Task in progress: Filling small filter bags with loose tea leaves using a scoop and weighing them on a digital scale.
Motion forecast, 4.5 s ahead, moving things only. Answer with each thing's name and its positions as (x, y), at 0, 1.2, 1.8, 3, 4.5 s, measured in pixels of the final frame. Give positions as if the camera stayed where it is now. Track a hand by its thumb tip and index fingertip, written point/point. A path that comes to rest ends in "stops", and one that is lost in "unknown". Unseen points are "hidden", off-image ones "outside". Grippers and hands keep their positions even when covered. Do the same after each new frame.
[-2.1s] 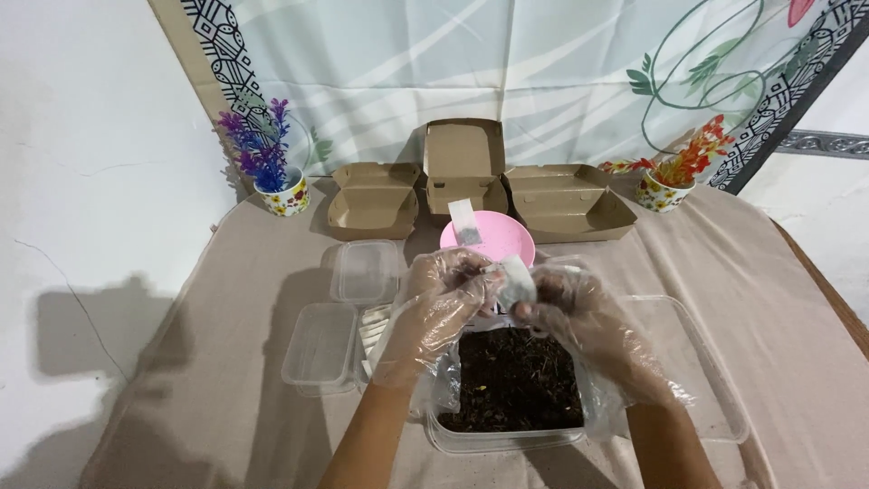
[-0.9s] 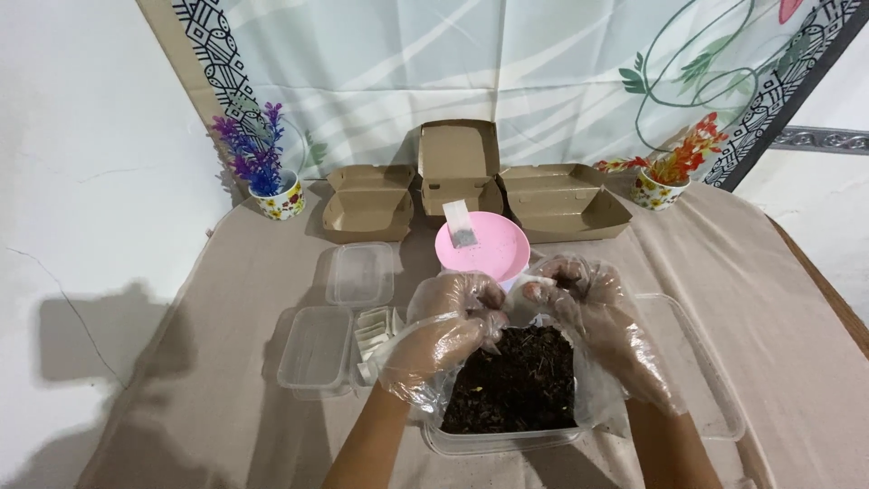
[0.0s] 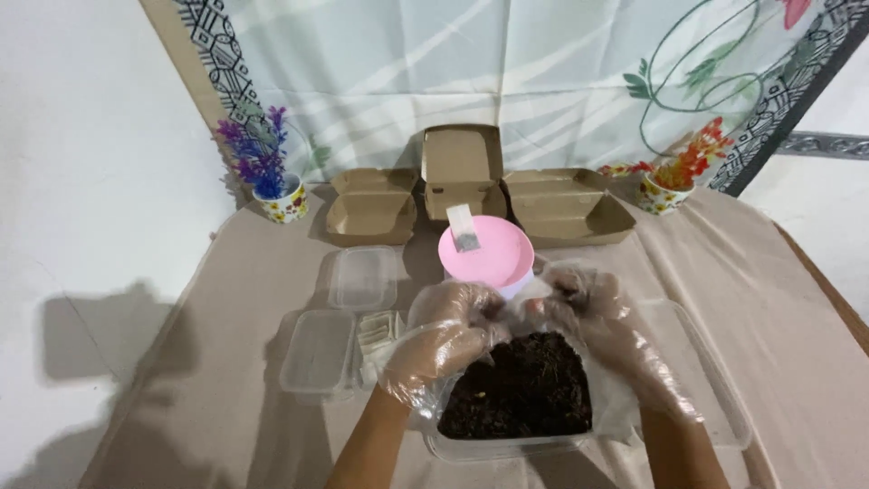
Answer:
white filter bag with tea leaves: (527, 297) (519, 310) (516, 288) (517, 278) (523, 276)
left hand: (504, 316)/(500, 315) (512, 307)/(514, 308) (507, 297)/(506, 285) (523, 304)/(522, 298) (527, 298)/(523, 296)
right hand: (540, 290)/(540, 299) (513, 314)/(544, 316) (538, 290)/(529, 297) (547, 283)/(543, 275) (550, 279)/(523, 273)

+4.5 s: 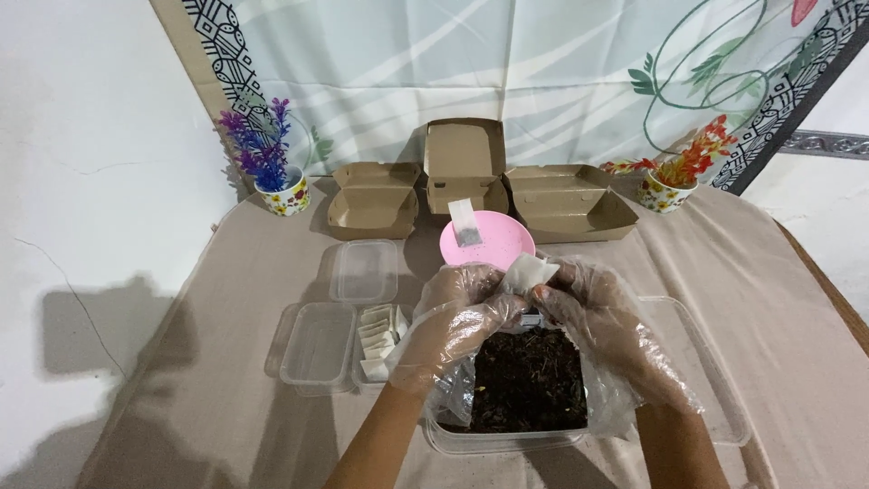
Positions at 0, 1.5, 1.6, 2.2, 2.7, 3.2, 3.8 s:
left hand: (530, 297)/(525, 295) (516, 298)/(514, 279) (518, 298)/(514, 287) (529, 275)/(532, 281) (535, 290)/(528, 285) (515, 298)/(503, 275) (530, 296)/(525, 298)
right hand: (553, 279)/(526, 273) (574, 290)/(543, 270) (587, 300)/(549, 284) (569, 295)/(556, 272) (567, 314)/(544, 285) (540, 278)/(543, 289) (524, 292)/(538, 265)

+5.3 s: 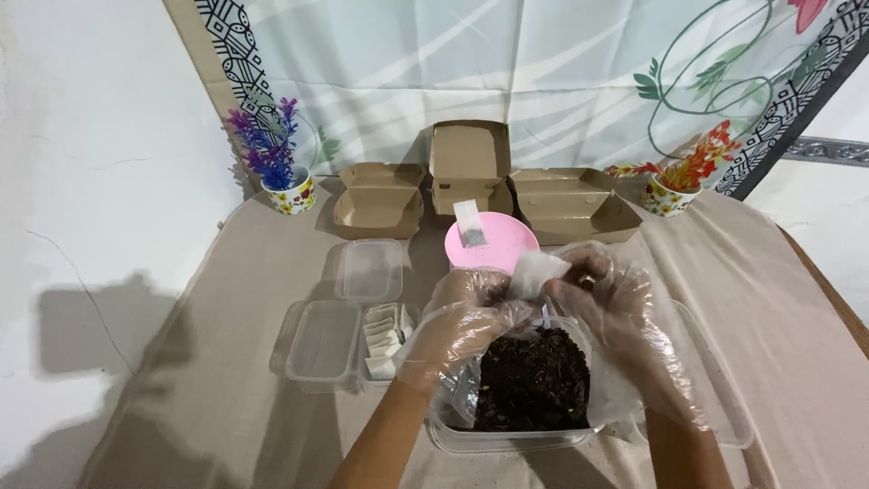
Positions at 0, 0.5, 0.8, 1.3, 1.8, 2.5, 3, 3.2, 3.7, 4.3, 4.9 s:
white filter bag with tea leaves: (534, 274) (534, 276) (533, 278) (530, 279) (522, 280) (506, 279) (513, 267) (536, 293) (530, 290) (498, 289) (498, 291)
left hand: (540, 309)/(541, 295) (537, 302)/(531, 291) (535, 293)/(530, 289) (532, 277)/(530, 277) (509, 280)/(516, 269) (496, 275)/(506, 286) (516, 290)/(510, 292) (523, 293)/(505, 302) (490, 287)/(489, 280) (482, 277)/(486, 262) (492, 274)/(497, 272)
right hand: (575, 276)/(566, 271) (556, 273)/(543, 268) (567, 284)/(548, 265) (558, 299)/(554, 273) (552, 265)/(545, 258) (543, 340)/(522, 331) (537, 302)/(532, 275) (524, 308)/(523, 273) (518, 319)/(513, 320) (513, 324)/(511, 334) (532, 301)/(519, 288)

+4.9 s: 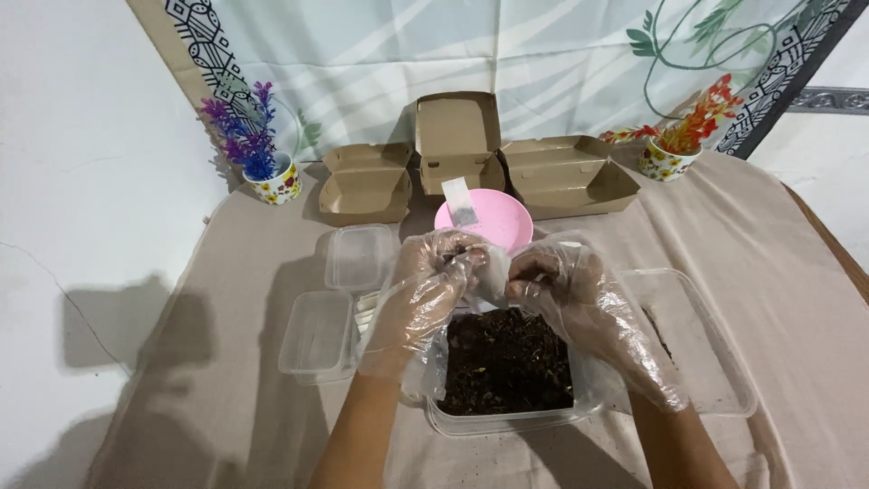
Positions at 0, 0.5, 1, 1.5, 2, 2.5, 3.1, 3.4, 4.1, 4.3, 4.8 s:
white filter bag with tea leaves: (489, 274) (508, 261) (512, 260) (513, 260) (509, 235) (507, 241) (507, 244) (507, 243) (506, 233) (515, 243) (521, 252)
left hand: (481, 257)/(487, 255) (523, 269)/(498, 242) (519, 275)/(500, 245) (498, 269)/(486, 250) (473, 264)/(464, 243) (482, 259)/(481, 251) (493, 264)/(491, 253) (490, 263)/(488, 251) (474, 260)/(471, 249) (487, 266)/(482, 255) (494, 270)/(495, 263)
right hand: (525, 283)/(512, 270) (553, 253)/(522, 247) (524, 271)/(529, 265) (529, 264)/(543, 263) (549, 260)/(555, 239) (520, 276)/(533, 255) (545, 260)/(557, 242) (539, 248)/(551, 239) (543, 251)/(560, 229) (542, 252)/(562, 225) (537, 260)/(547, 230)

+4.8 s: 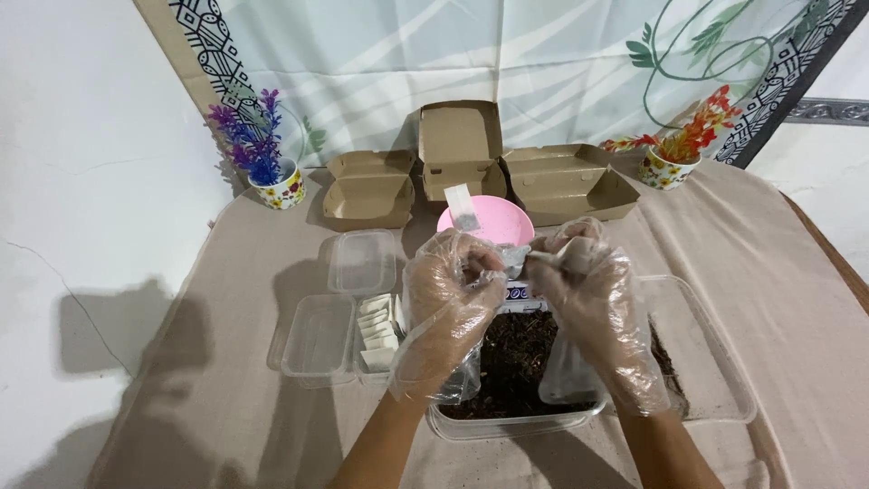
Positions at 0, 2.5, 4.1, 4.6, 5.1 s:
left hand: (498, 274)/(499, 267) (501, 275)/(503, 263) (507, 279)/(509, 255) (497, 276)/(488, 251) (514, 280)/(507, 254)
right hand: (540, 265)/(550, 235) (533, 264)/(536, 248) (576, 268)/(543, 262) (579, 263)/(552, 241) (542, 257)/(547, 249)

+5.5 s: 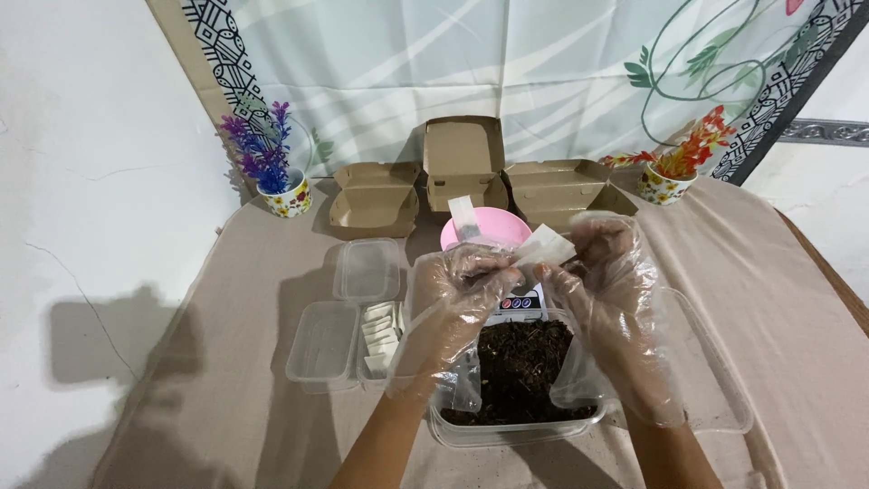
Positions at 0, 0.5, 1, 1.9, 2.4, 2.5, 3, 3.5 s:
white filter bag with tea leaves: (539, 255) (534, 267) (535, 271) (504, 239) (493, 222) (495, 222) hidden hidden
left hand: (523, 279)/(508, 276) (530, 289)/(522, 262) (521, 296)/(521, 287) (475, 270)/(480, 260) (467, 267)/(470, 257) stops
right hand: (540, 257)/(548, 241) (561, 255)/(560, 255) (547, 270)/(537, 249) (505, 232)/(511, 235) (497, 208)/(494, 212) (502, 205)/(499, 208) (469, 206)/(475, 204) (458, 201)/(464, 209)

